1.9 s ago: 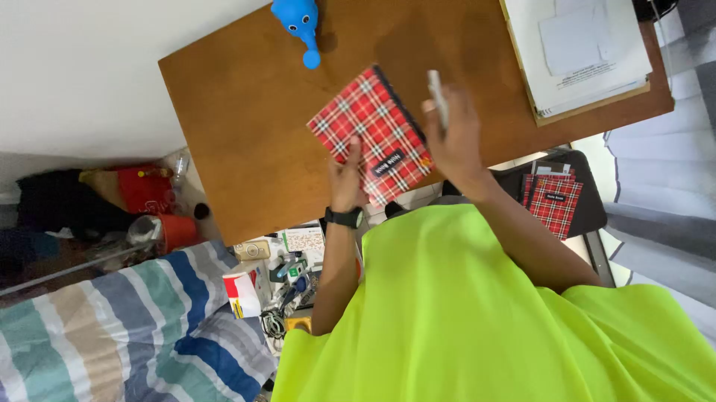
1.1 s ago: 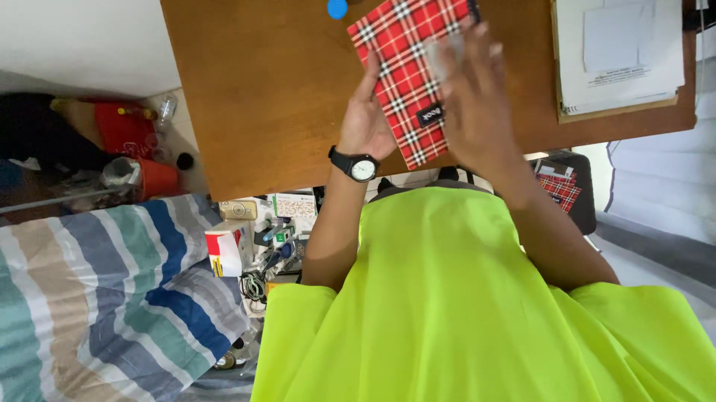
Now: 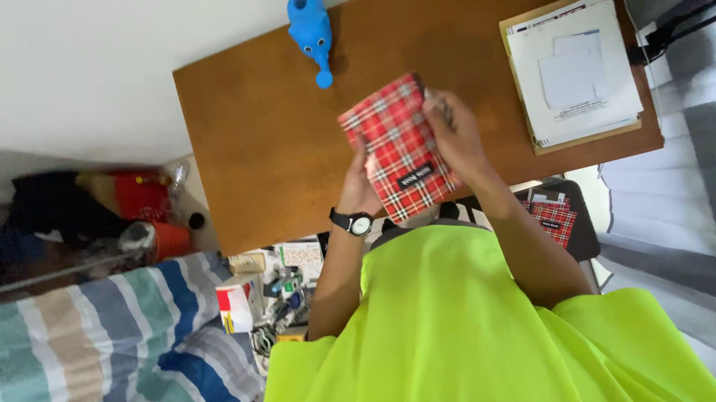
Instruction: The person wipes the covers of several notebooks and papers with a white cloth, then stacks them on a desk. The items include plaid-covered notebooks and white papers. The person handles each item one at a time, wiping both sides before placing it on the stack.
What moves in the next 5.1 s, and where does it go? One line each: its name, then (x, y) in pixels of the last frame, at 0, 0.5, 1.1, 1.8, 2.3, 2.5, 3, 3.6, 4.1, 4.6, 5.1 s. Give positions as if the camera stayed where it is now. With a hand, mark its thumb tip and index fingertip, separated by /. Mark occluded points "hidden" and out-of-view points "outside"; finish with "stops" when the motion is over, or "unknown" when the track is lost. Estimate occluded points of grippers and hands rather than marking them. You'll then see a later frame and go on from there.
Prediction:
red plaid notebook: (399, 148) (385, 124) (384, 151) (349, 167) (429, 146) (492, 149) (578, 73) (581, 68) (571, 94) stops
white cloth: (434, 103) (391, 176) (401, 166) (413, 156) (400, 179) (407, 167) stops
left hand: (358, 131)/(400, 128) (347, 139)/(366, 125) (336, 155)/(380, 149) (318, 161)/(344, 159) (391, 159)/(387, 155) (471, 153)/(470, 151) (555, 103)/(531, 78) (550, 117)/(533, 93) (467, 254)/(468, 245) (485, 284)/(486, 279) (530, 254)/(518, 239)
right hand: (423, 115)/(420, 102) (392, 187)/(383, 166) (348, 178)/(340, 148) (400, 168)/(407, 142) (457, 155)/(459, 165) (516, 138)/(516, 146) (601, 100)/(604, 83) (596, 108)/(612, 87) (543, 255)/(543, 250) (536, 281)/(537, 278) (543, 249)/(557, 247)

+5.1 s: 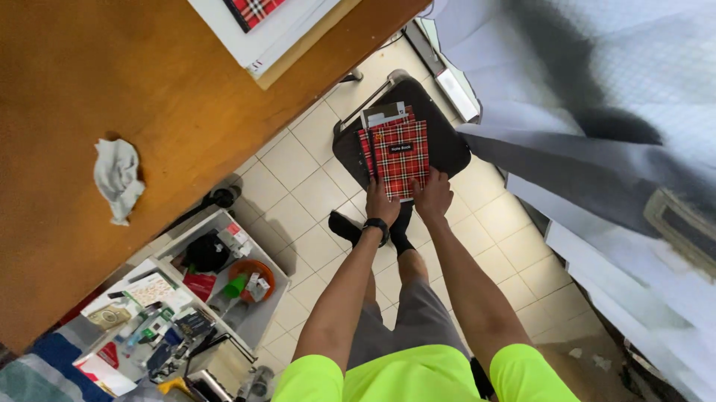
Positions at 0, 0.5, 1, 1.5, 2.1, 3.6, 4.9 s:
red plaid notebook: (401, 161) (403, 164) (355, 223) (105, 304) (11, 288) outside outside
white cloth: (117, 178) (117, 178) (117, 178) (117, 178) outside outside outside
left hand: (395, 197)/(381, 179) (402, 190)/(384, 174) (342, 221)/(340, 208) (100, 307)/(127, 281) outside/(22, 263) outside outside
right hand: (413, 180)/(431, 170) (422, 181)/(428, 180) (387, 235)/(395, 229) (127, 243)/(143, 217) outside outside outside

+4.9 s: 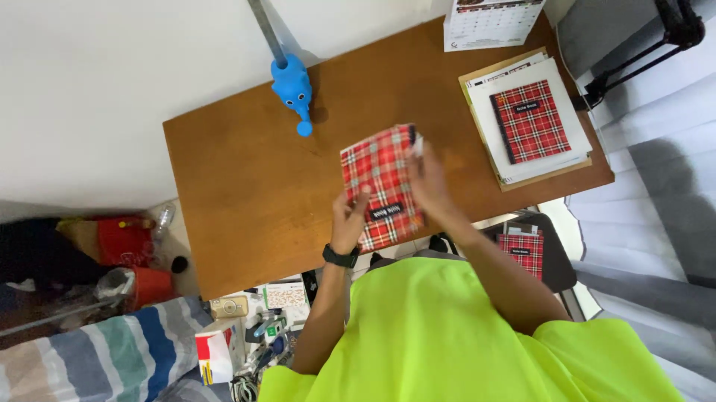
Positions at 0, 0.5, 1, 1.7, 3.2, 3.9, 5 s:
red plaid notebook: (384, 188) (376, 174) (369, 170) (378, 174) (386, 211) (367, 192) (397, 204)
white cloth: (417, 145) (356, 175) (379, 180) (418, 165) (383, 151) (373, 190) (441, 142)
left hand: (371, 178)/(376, 191) (344, 175)/(364, 174) (339, 171)/(354, 163) (353, 177)/(352, 170) (347, 186)/(371, 175) (336, 184)/(358, 163) (386, 205)/(384, 195)
right hand: (412, 146)/(404, 152) (367, 210)/(356, 184) (397, 204)/(387, 195) (397, 184)/(406, 179) (378, 174)/(375, 155) (381, 212)/(366, 189) (424, 165)/(430, 151)

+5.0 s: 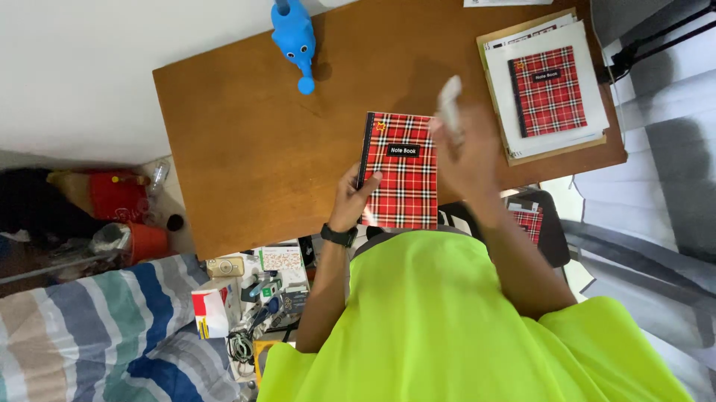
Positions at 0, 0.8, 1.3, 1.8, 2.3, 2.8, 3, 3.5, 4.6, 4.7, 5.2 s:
red plaid notebook: (398, 171) (373, 161) (354, 147) (388, 189) (389, 169) (359, 155) (385, 192) (357, 204) (371, 149) (393, 139) (545, 97)
white cloth: (450, 106) (400, 130) (402, 143) (419, 127) (453, 113) (407, 155) (389, 168) (390, 165) (404, 156) (402, 156) (394, 158)
left hand: (386, 172)/(385, 161) (343, 166)/(347, 150) (337, 176)/(315, 158) (375, 187)/(369, 187) (370, 164)/(364, 165) (354, 167)/(331, 154) (366, 183)/(354, 165) (351, 193)/(347, 199) (355, 157)/(356, 161) (376, 150)/(376, 155) (510, 132)/(501, 108)
right hand: (430, 131)/(437, 116) (404, 154)/(408, 141) (400, 171)/(396, 162) (417, 156)/(425, 154) (440, 110)/(432, 118) (397, 179)/(397, 172) (408, 185)/(391, 172) (382, 172)/(387, 164) (412, 163)/(420, 164) (429, 155)/(422, 160) (563, 121)/(572, 102)

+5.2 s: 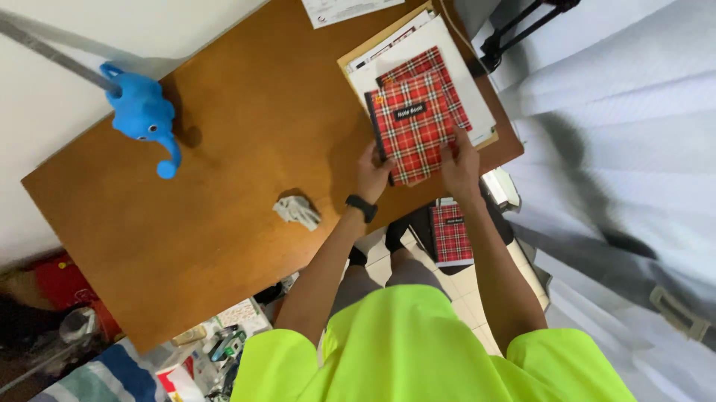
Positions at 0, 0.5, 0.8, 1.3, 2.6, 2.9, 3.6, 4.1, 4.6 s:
red plaid notebook: (412, 128) (420, 96) (420, 96) (422, 107) stops
red plaid notebook: (452, 233) (452, 233) (452, 233) (452, 233) (457, 231) (458, 232) (459, 301) (297, 333) (216, 312)
white cloth: (296, 210) (296, 210) (296, 210) (296, 210) (296, 210) (296, 210) (296, 210) (296, 210) (265, 246)
left hand: (397, 160)/(383, 136) (414, 142)/(401, 124) (418, 145)/(403, 126) (377, 249)/(375, 236) (445, 253)/(431, 245) (443, 252)/(426, 242) (438, 298)/(431, 284) (288, 330)/(301, 310) (199, 317)/(227, 292)
right hand: (439, 146)/(443, 124) (453, 120)/(456, 99) (453, 121)/(457, 103) (473, 236)/(474, 228) (467, 249)/(479, 239) (467, 249)/(477, 245) (478, 297)/(486, 294) (339, 270)/(337, 256) (266, 256)/(264, 253)

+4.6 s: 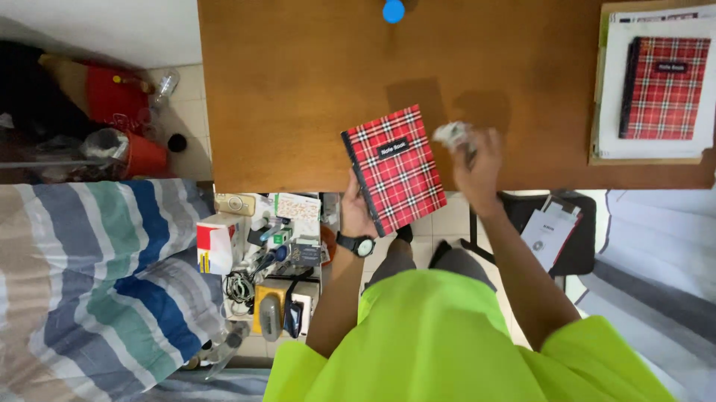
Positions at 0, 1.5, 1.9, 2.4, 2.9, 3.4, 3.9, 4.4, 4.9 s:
red plaid notebook: (394, 170) (532, 164) (529, 169) (542, 164) (534, 176) (485, 123) (483, 126) (496, 108) (551, 91)
white cloth: (453, 136) (542, 84) (499, 116) (561, 102) (552, 127) (536, 138) (552, 90) (512, 153) (548, 157)
left hand: (350, 172)/(381, 164) (448, 130)/(505, 137) (483, 147)/(480, 135) (466, 162)/(468, 144) (498, 165)/(492, 164) (440, 142)/(430, 141) (438, 137)/(428, 135) (441, 129)/(429, 124) (474, 133)/(434, 122)
right hand: (457, 146)/(458, 140) (491, 134)/(504, 91) (524, 87)/(511, 91) (553, 84)/(545, 98) (545, 103)/(551, 128) (537, 118)/(535, 114) (510, 136)/(515, 104) (531, 122)/(533, 106) (527, 133)/(537, 117)

